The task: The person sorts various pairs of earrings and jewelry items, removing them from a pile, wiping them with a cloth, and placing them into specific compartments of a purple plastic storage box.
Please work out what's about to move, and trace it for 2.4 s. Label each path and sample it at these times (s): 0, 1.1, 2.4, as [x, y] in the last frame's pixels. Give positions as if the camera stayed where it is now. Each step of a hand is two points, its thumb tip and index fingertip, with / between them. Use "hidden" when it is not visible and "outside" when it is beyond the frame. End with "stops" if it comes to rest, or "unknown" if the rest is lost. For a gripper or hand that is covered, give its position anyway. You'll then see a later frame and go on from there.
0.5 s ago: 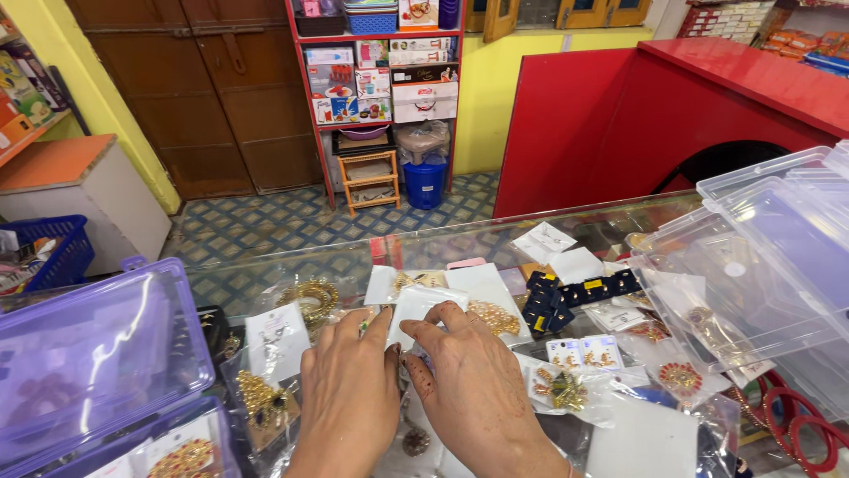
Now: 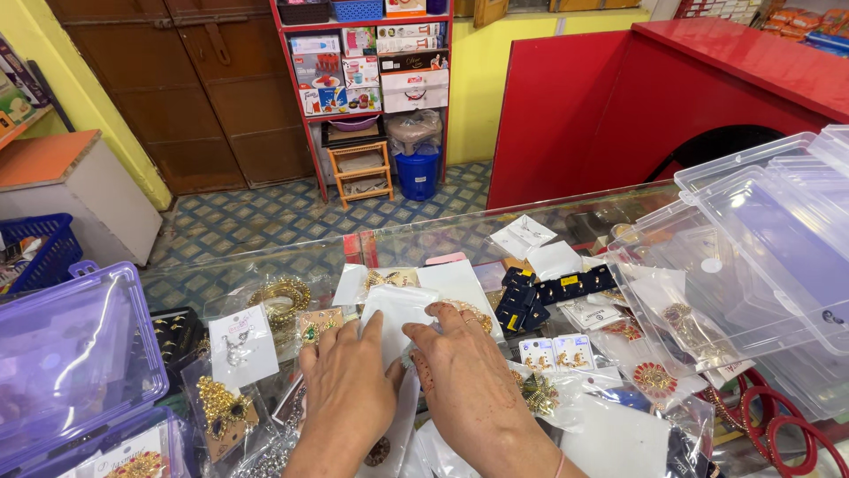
white earring card in clear packet: [374, 281] [398, 281] [357, 285]
large white jewelry packet: [397, 323] [420, 368] hidden
left hand: [396, 368]/[373, 312] [374, 307]/[382, 263] [334, 281]/[341, 272]
right hand: [424, 360]/[408, 322] [460, 361]/[422, 306] [442, 280]/[440, 254]

